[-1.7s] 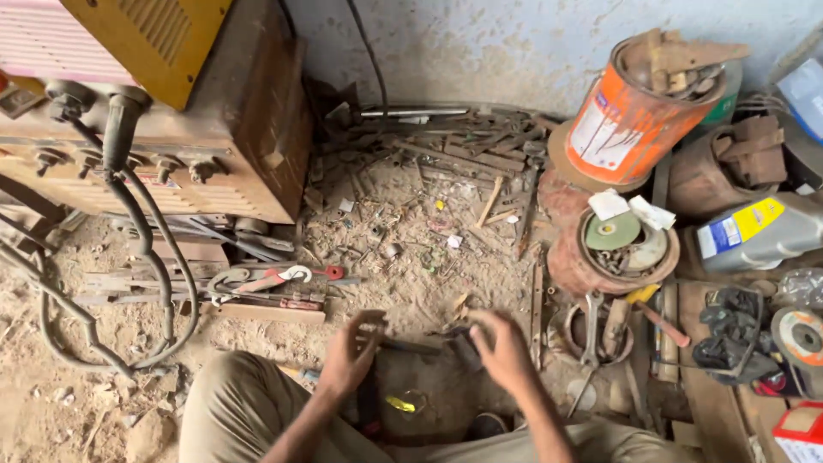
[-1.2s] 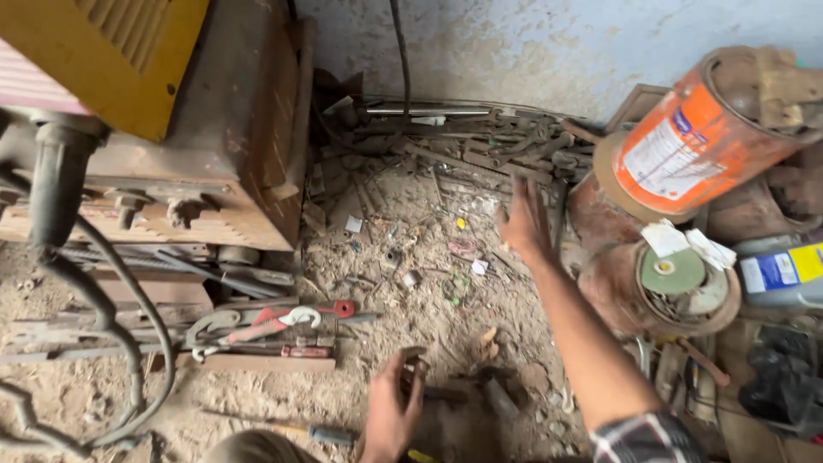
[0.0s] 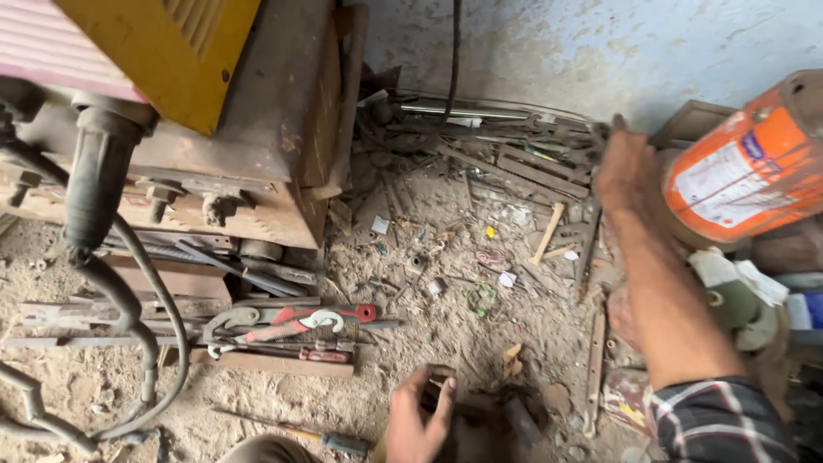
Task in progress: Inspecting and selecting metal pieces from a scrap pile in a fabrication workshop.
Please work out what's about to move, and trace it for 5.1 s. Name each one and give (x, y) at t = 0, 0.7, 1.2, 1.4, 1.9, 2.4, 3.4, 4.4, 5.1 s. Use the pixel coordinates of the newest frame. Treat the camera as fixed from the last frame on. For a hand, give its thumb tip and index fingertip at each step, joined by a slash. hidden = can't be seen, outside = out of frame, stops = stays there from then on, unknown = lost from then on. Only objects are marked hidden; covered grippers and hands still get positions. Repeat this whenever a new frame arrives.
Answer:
red-handled universal wrenches: (276, 327) (276, 327) (276, 327) (258, 325) (345, 318) (472, 398) (477, 422) outside (399, 421)
dark metal pliers: (601, 136) (431, 343) (338, 344) (333, 345) (389, 336) (428, 341) (433, 331) (493, 365) (387, 299)
left hand: (449, 376)/(441, 369) (409, 369)/(396, 341) (310, 376)/(329, 363) (298, 383)/(312, 375) (343, 356)/(375, 337) (472, 394)/(450, 370) (493, 403)/(462, 376) (510, 444)/(501, 401) (425, 367)/(404, 346)
right hand: (615, 131)/(617, 132) (469, 433)/(468, 412) (299, 328)/(298, 295) (294, 327)/(289, 290) (386, 352)/(394, 336) outside/(490, 411) outside/(509, 413) (594, 393)/(557, 390) (543, 373)/(558, 366)

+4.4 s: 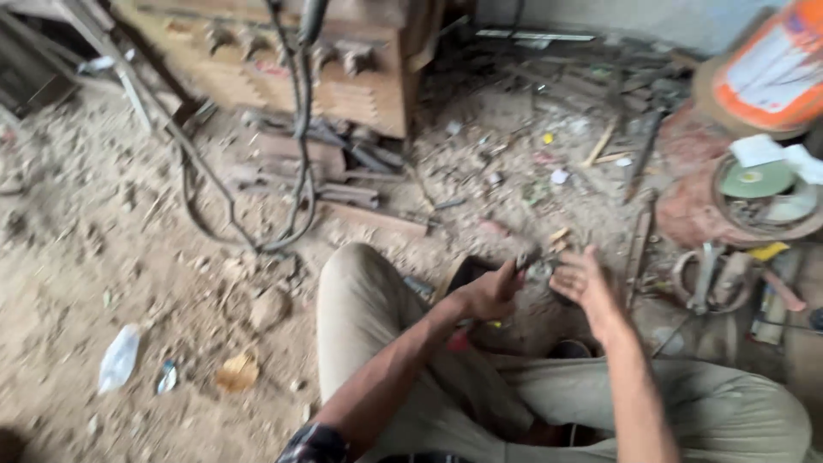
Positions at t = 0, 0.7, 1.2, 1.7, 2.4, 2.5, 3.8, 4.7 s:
red-handled universal wrenches: (465, 332) (423, 274) (437, 259) (454, 258) (474, 253) stops
dark metal pliers: (521, 264) (440, 202) (443, 199) (461, 176) (475, 192) stops
red-handled screwdriver: (495, 229) (495, 229) (495, 229) (578, 208) (503, 233) (480, 194) (406, 115) (407, 111)
left hand: (521, 297)/(518, 265) (457, 235)/(441, 219) (458, 232)/(444, 212) (483, 217)/(459, 173) (463, 198)/(477, 169) (427, 98)/(447, 62) (409, 36)/outside (399, 41)/(426, 7)
right hand: (596, 250)/(565, 253) (556, 244)/(571, 240) (495, 260)/(507, 253) (559, 236)/(553, 245) (492, 235)/(495, 221) (484, 216)/(478, 218) (406, 123)/(398, 134) (405, 118)/(403, 123)

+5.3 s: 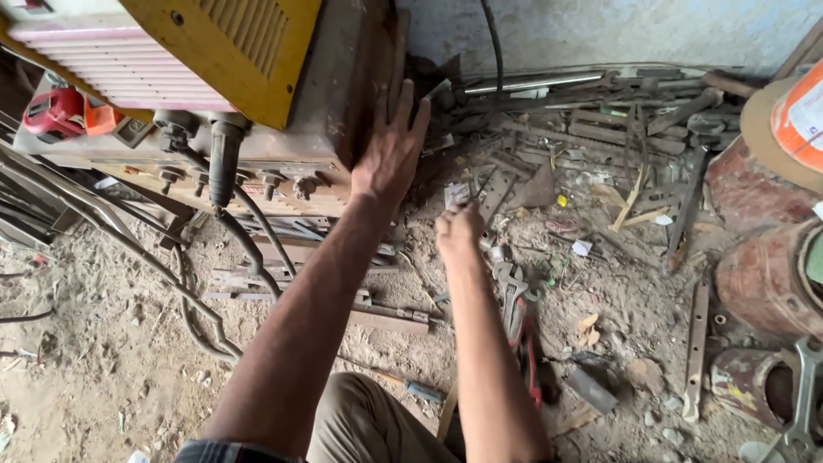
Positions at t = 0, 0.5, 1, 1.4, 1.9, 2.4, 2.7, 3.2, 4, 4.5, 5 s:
red-handled screwdriver: (472, 199) (435, 212) (435, 267) (526, 256) (517, 262) (586, 325) stops
left hand: (401, 135)/(427, 96) (397, 138)/(423, 99) (399, 137)/(419, 111) (403, 139)/(423, 111) (410, 156)/(427, 121) (412, 143)/(419, 115) (414, 152)/(418, 128) (421, 155)/(423, 125) (417, 152)/(417, 128) (415, 154)/(414, 136) (416, 153)/(414, 138)
right hand: (473, 199)/(459, 204) (439, 207)/(435, 210) (440, 273)/(430, 284) (530, 260)/(503, 265) (508, 272)/(486, 269) (460, 233)/(472, 211) (448, 189)/(454, 171) (476, 216)/(493, 197) (637, 260)/(624, 226) (469, 231)/(453, 205) (448, 234)/(444, 210)

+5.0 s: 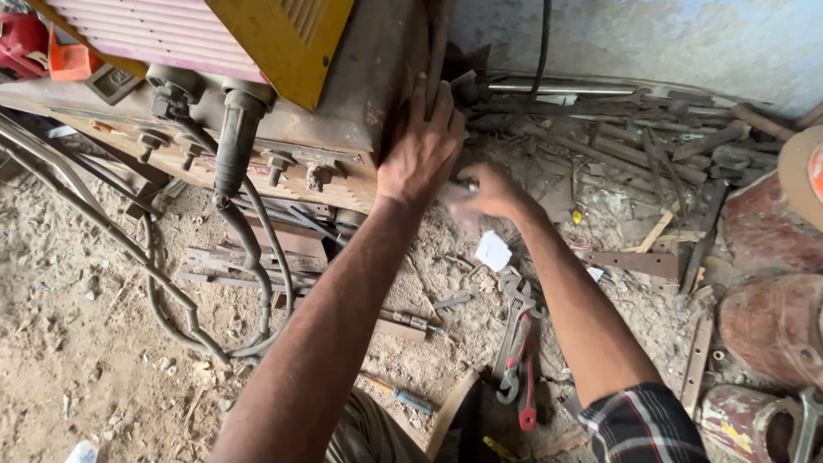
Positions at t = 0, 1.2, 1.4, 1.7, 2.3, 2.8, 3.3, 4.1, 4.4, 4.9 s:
triangular metal plate: hidden hidden hidden hidden hidden (517, 182) (523, 315) (457, 358) (470, 368) (597, 451)
triangular metal plate: hidden hidden hidden hidden hidden (460, 186) (460, 186) (465, 192) (493, 227) outside
left hand: (440, 127)/(440, 110) (444, 137)/(448, 119) (445, 138)/(450, 115) (449, 135)/(451, 112) (447, 139)/(450, 120) (441, 125)/(455, 104) (513, 286)/(449, 223) (417, 344)/(460, 341) (469, 348)/(445, 320) (597, 431)/(583, 391)
right hand: (456, 219)/(454, 194) (470, 165)/(475, 160) (443, 137)/(448, 142) (451, 140)/(455, 154) (446, 140)/(453, 153) (534, 194)/(536, 217) (555, 319)/(550, 316) (459, 208)/(473, 174) (496, 228)/(503, 215) outside/(678, 452)

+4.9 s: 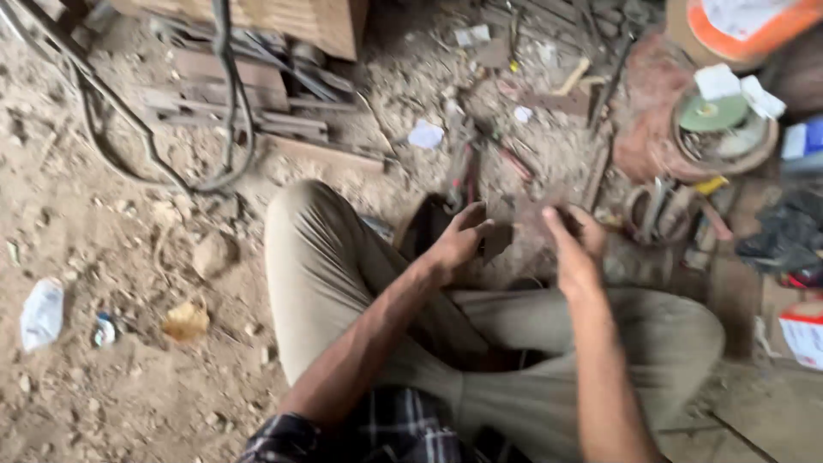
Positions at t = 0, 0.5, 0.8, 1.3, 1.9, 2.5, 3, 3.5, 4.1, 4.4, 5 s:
triangular metal plate: (492, 239) (474, 220) (481, 224) (484, 232) (484, 234) (482, 240) (473, 243) (444, 208) (467, 223) (467, 222) (478, 222)
triangular metal plate: (532, 219) (553, 225) (544, 242) (527, 233) (493, 225) (489, 235) (479, 242) (443, 201) (465, 212) (465, 211) (479, 216)
thin triangular metal plate: (492, 54) (492, 54) (492, 54) (492, 54) (492, 54) (492, 54) (492, 54) (492, 54) (495, 63) (509, 76) (541, 228)
left hand: (492, 220)/(485, 203) (485, 221)/(481, 203) (506, 241)/(477, 210) (476, 214)/(468, 207) (479, 218)/(486, 214) (465, 206)/(485, 208) (459, 209)/(488, 223) (461, 203)/(468, 208) (475, 217)/(472, 217) (474, 219)/(475, 219) (474, 203)/(476, 197)
right hand: (540, 223)/(542, 215) (555, 206)/(555, 206) (547, 207)/(544, 212) (537, 221)/(535, 214) (513, 239)/(517, 229) (500, 245)/(508, 218) (490, 269)/(486, 250) (525, 200)/(518, 196) (497, 73)/(506, 72) (523, 83)/(522, 89) (561, 230)/(562, 216)

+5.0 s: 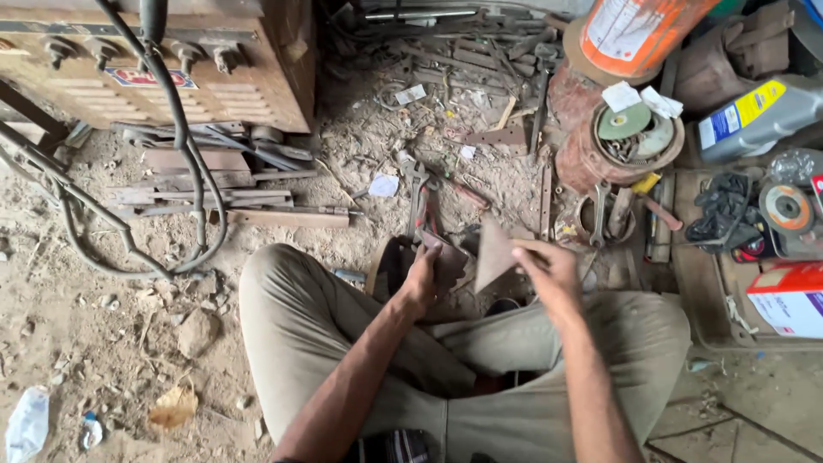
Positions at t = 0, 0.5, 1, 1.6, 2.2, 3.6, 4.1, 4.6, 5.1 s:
triangular metal plate: (445, 260) (427, 266) (431, 266) (435, 255) (429, 252) (390, 267) (381, 236) (391, 243) (378, 237)
triangular metal plate: (444, 253) (426, 258) (432, 260) (434, 247) (428, 243) (390, 261) (381, 231) (391, 238) (378, 232)
thin triangular metal plate: (495, 253) (522, 225) (495, 245) (466, 250) hidden hidden hidden hidden hidden
left hand: (437, 243)/(439, 236) (427, 244)/(437, 251) (427, 249)/(434, 247) (430, 249)/(434, 246) (420, 233)/(419, 221) (358, 227)/(373, 234) (349, 213)/(365, 213) (354, 216)/(371, 213) (379, 235)/(383, 232)
right hand: (515, 252)/(514, 240) (536, 228)/(535, 219) (498, 239)/(506, 236) (463, 246)/(461, 242) (464, 245)/(461, 225) (395, 261)/(396, 242) (391, 256)/(399, 252) (409, 258)/(403, 258) (403, 259)/(407, 242)

